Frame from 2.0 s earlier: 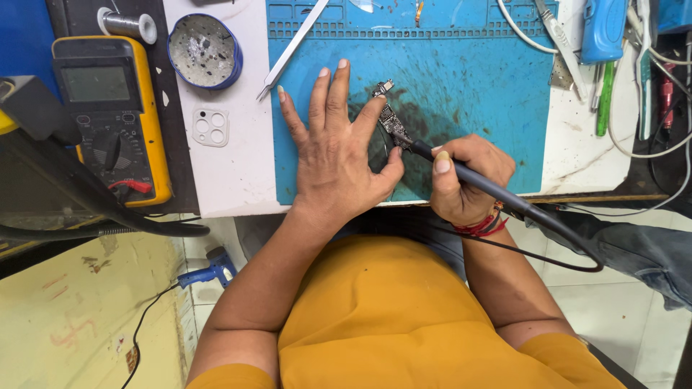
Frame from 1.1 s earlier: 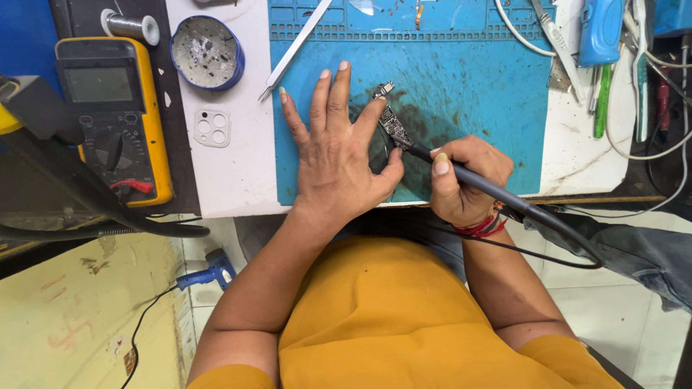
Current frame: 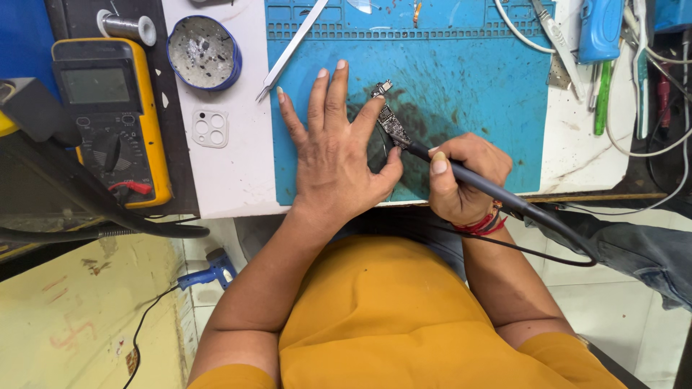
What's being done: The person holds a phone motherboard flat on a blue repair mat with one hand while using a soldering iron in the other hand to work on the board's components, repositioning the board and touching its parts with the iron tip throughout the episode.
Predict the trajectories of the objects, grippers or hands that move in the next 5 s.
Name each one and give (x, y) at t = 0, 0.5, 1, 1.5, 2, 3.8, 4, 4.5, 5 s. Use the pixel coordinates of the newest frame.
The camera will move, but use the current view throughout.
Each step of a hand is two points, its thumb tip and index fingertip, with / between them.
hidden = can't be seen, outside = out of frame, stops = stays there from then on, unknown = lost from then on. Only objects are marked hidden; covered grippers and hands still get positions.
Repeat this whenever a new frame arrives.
right hand: (439, 152)/(440, 155) (437, 151)/(439, 154) (434, 150)/(438, 152) (433, 149)/(436, 151) (433, 148)/(435, 150) (438, 148)/(439, 151) (437, 147)/(440, 150) (437, 146)/(440, 149) (450, 143)/(450, 143)

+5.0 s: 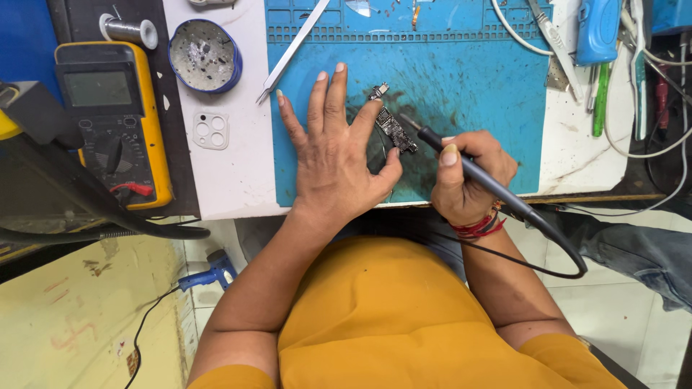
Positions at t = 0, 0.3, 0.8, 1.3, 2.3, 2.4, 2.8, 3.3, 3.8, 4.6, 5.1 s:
phone motherboard: (389, 123) (389, 127) (389, 127) (385, 126) (384, 124) (385, 122) (384, 114) (380, 120) (381, 121) (380, 110) (377, 109)
soldering iron: (469, 168) (470, 169) (459, 169) (461, 161) (450, 154) (453, 156) (459, 156) (451, 158) (449, 159) (443, 127) (458, 149)
left hand: (393, 155)/(374, 104) (388, 148)/(373, 108) (381, 140)/(379, 117) (381, 140)/(373, 116) (372, 143)/(370, 122) (373, 140)/(371, 120) (373, 131)/(371, 111) (370, 134)/(368, 118) (372, 135)/(368, 118) (384, 147)/(375, 76) (377, 145)/(371, 82)
right hand: (449, 144)/(449, 144) (448, 144)/(448, 147) (436, 145)/(439, 151) (440, 136)/(443, 130) (429, 137)/(440, 127) (433, 135)/(441, 128) (434, 130)/(438, 137) (424, 134)/(430, 142) (425, 134)/(431, 143) (421, 117)/(437, 103) (437, 128)/(437, 133)

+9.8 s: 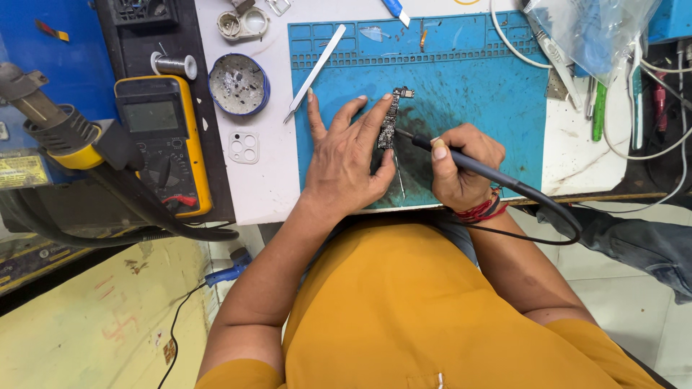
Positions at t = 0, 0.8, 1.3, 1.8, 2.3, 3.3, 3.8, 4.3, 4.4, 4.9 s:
soldering iron: (461, 160) (457, 161) (456, 161) (455, 161) (453, 162) (447, 163) (446, 163) (465, 155) (463, 153) (457, 161)
left hand: (388, 154)/(386, 93) (389, 155)/(386, 92) (389, 155)/(386, 94) (390, 155)/(387, 93) (389, 154)/(387, 94) (389, 155)/(386, 93) (389, 155)/(386, 93) (398, 153)/(374, 87) stops
right hand: (439, 140)/(441, 146) (436, 142)/(439, 147) (433, 141)/(437, 146) (431, 143)/(436, 147) (428, 144)/(434, 147) (425, 144)/(429, 146) (423, 144)/(428, 144) (442, 137)/(446, 131) (442, 136)/(446, 131) (434, 140)/(439, 149)

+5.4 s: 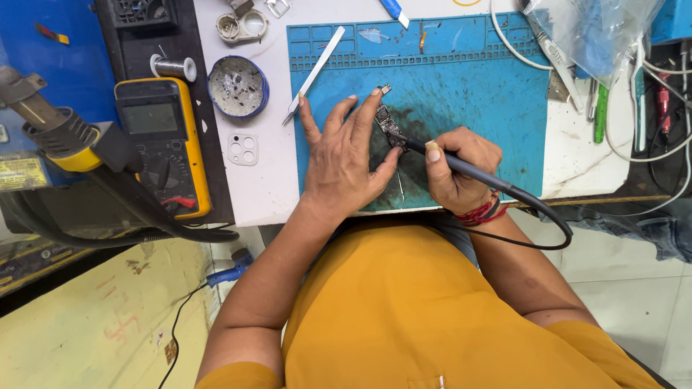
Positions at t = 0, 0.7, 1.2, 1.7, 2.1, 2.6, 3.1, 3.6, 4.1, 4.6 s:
soldering iron: (454, 163) (451, 164) (449, 165) (462, 134) (503, 113) (484, 140) (511, 130) (460, 167) (453, 168) (448, 168)
left hand: (396, 153)/(374, 88) (396, 154)/(374, 88) (396, 154)/(375, 89) (378, 148)/(378, 110) (378, 141)/(376, 123) (378, 140)/(376, 119) (377, 137)/(375, 119) (379, 138)/(377, 118) stops
right hand: (431, 143)/(437, 150) (429, 143)/(435, 151) (428, 146)/(434, 151) (444, 127)/(463, 112) (526, 108)/(496, 99) (458, 124)/(458, 110) (466, 102)/(468, 103) (434, 144)/(437, 145) (428, 147)/(433, 149) (421, 145)/(427, 148)

